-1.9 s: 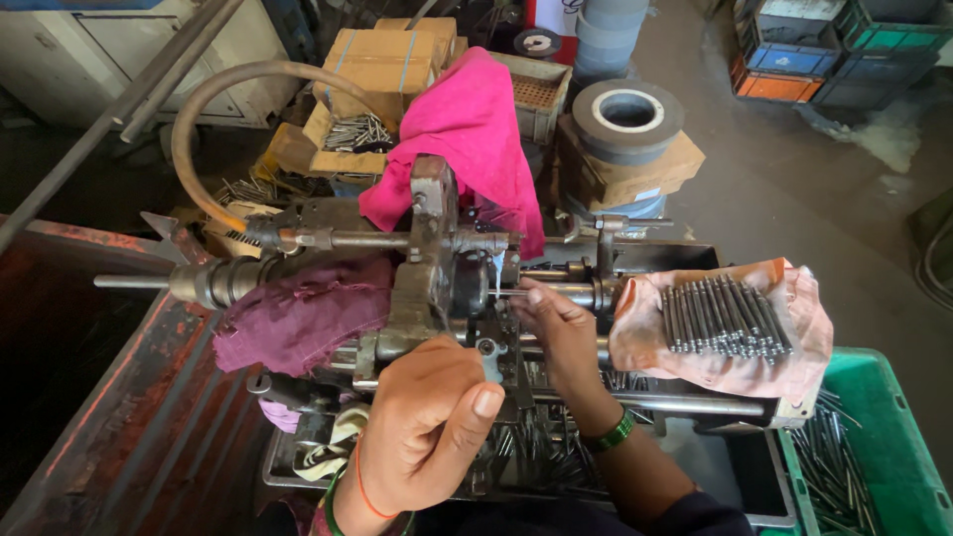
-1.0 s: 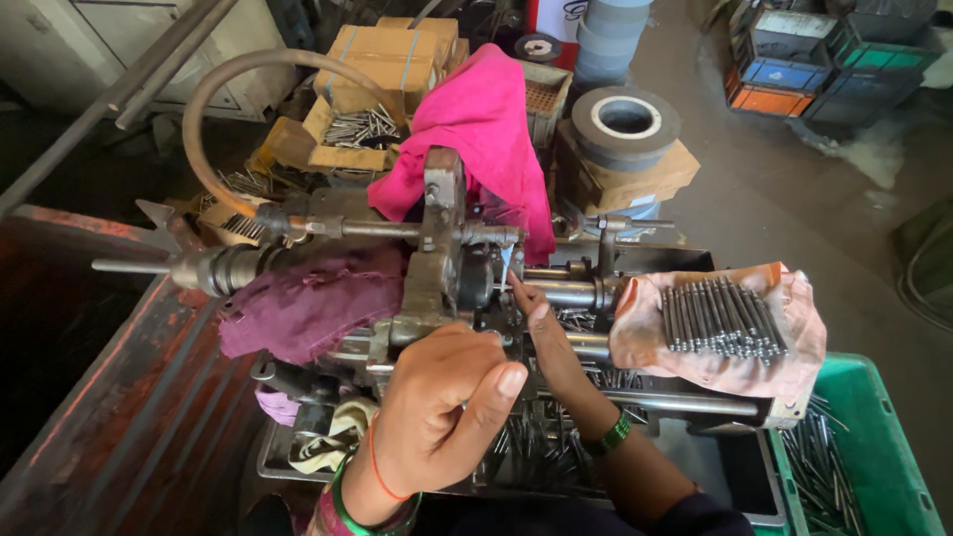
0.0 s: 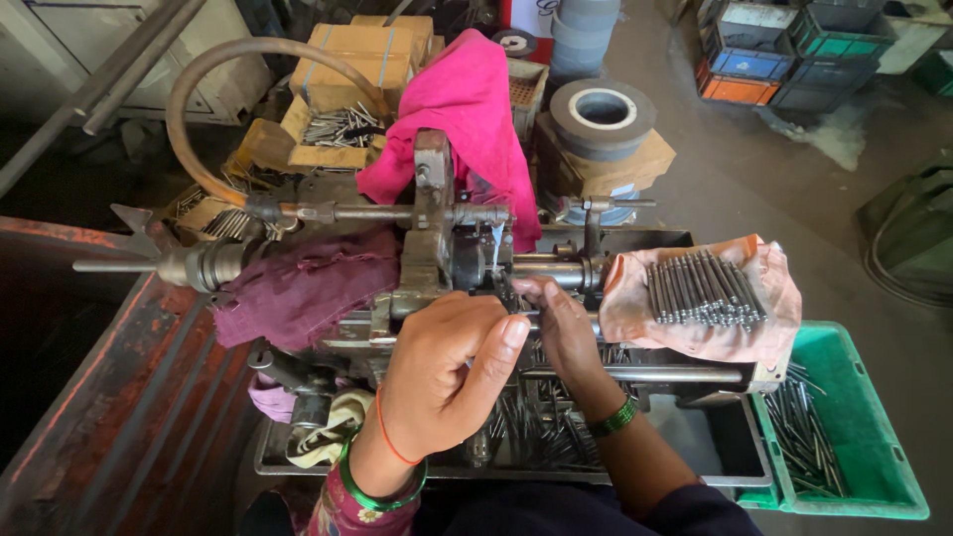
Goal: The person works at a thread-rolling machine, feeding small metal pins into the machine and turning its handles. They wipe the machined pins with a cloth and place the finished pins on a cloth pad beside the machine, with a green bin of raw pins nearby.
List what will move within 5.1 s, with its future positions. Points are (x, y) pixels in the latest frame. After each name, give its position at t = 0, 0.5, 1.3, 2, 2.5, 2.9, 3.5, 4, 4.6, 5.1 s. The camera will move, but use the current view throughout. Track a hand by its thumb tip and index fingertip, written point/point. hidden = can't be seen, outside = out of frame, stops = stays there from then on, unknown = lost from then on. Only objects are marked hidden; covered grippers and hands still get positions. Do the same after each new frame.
metal machine lever handle: (462, 359) (459, 357) (448, 351) (427, 348) stops
small steel pin: (497, 268) (528, 313) hidden hidden hidden hidden hidden hidden hidden hidden
left hand: (520, 323)/(481, 363) (516, 321)/(478, 361) (497, 321)/(467, 363) (467, 323)/(458, 367) (467, 325)/(460, 367) (469, 323)/(459, 367) (469, 316)/(460, 365) (472, 314)/(462, 364) (462, 318)/(452, 369) (461, 321)/(451, 370)
right hand: (553, 284)/(524, 280) (557, 286)/(543, 309) (626, 292)/(617, 298) (630, 321)/(645, 318) (627, 326)/(634, 318) (628, 330)/(628, 316) (633, 331)/(633, 307) (681, 321)/(639, 270) (735, 319)/(652, 275) (679, 322)/(616, 287)

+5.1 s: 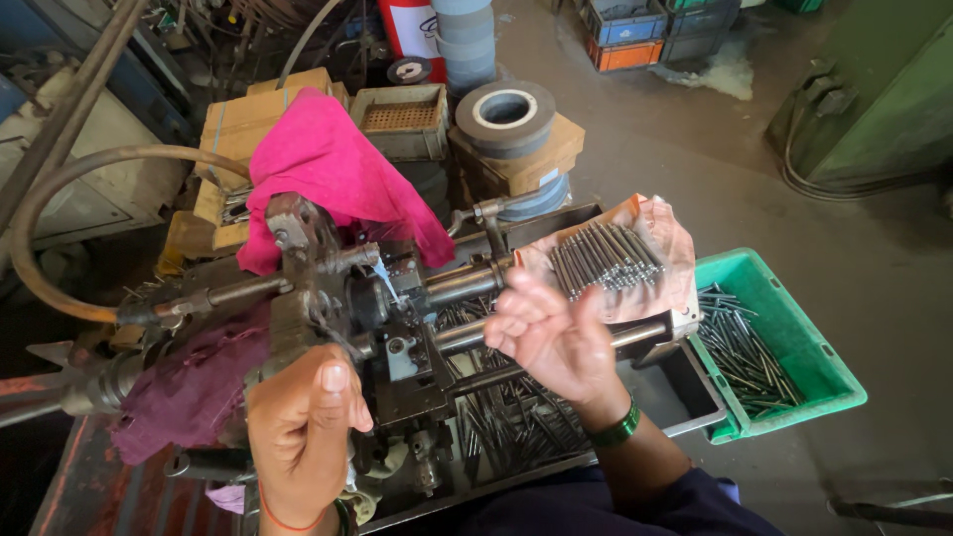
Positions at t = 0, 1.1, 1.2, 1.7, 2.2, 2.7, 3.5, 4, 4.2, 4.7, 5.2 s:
metal machine lever handle: (307, 406) (315, 406) (317, 404) (326, 405) (311, 407) (320, 404) (338, 402) (338, 403) (337, 404) (327, 401) (329, 398)
small steel pin: hidden hidden hidden hidden hidden (647, 240) (419, 270) (413, 275) (402, 271) (371, 279) (371, 276)
left hand: (334, 368)/(348, 417) (350, 368)/(358, 411) (353, 367)/(361, 413) (365, 365)/(359, 416) (352, 373)/(356, 422) (359, 365)/(358, 416) (379, 358)/(358, 406) (384, 360)/(356, 405) (380, 362)/(356, 407) stops
right hand: (576, 296)/(509, 282) (625, 221)/(624, 214) (625, 221)/(625, 214) (633, 221)/(638, 215) (632, 223)/(641, 221) (661, 220)/(675, 220) (445, 288)/(438, 279) (444, 299)/(438, 289) (445, 292)/(438, 286) (417, 288)/(430, 294) (409, 290)/(428, 294)

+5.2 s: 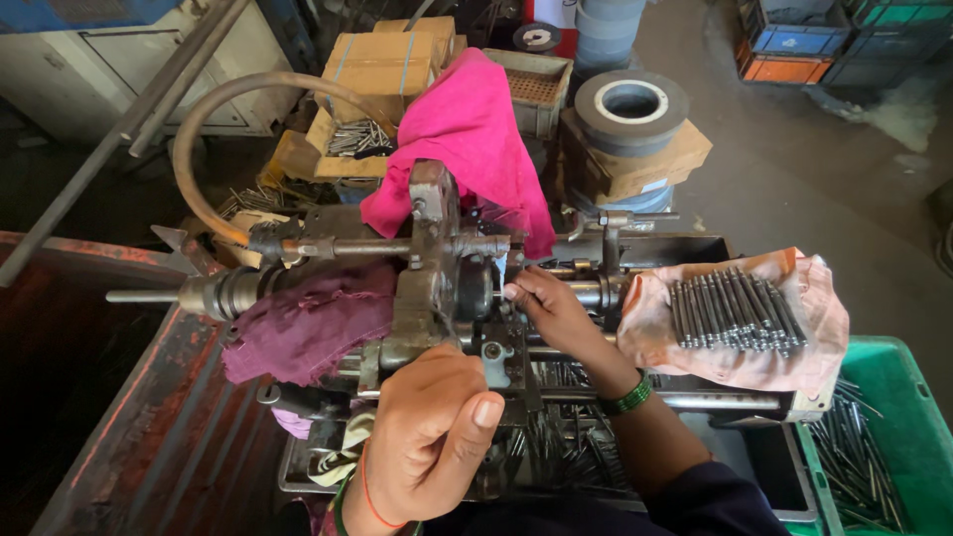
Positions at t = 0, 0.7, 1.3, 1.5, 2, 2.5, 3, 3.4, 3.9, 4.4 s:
small steel pin: (500, 293) (505, 295) (506, 294) (546, 287) (527, 286) (512, 294) (502, 294) stops
right hand: (506, 290)/(521, 298) (526, 285)/(529, 296) (518, 290)/(530, 295) (562, 287)/(569, 293) (557, 284)/(548, 274) (540, 294)/(528, 282) (537, 303)/(505, 269) (543, 304)/(511, 273) (662, 306)/(665, 279) (667, 340)/(666, 281)

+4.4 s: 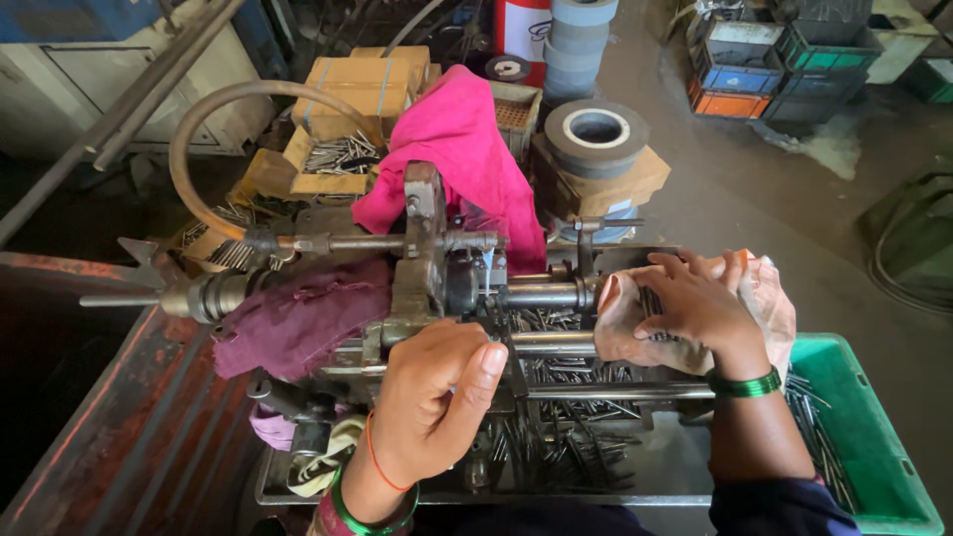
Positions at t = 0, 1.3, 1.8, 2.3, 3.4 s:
left hand: (496, 350)/(460, 390) (501, 356)/(466, 392) (507, 358)/(473, 394) (509, 360)/(495, 387) (507, 361)/(480, 388)
right hand: (640, 335)/(637, 280) (515, 325)/(502, 288) (518, 330)/(502, 290) (520, 338)/(507, 286) (515, 332)/(502, 292)

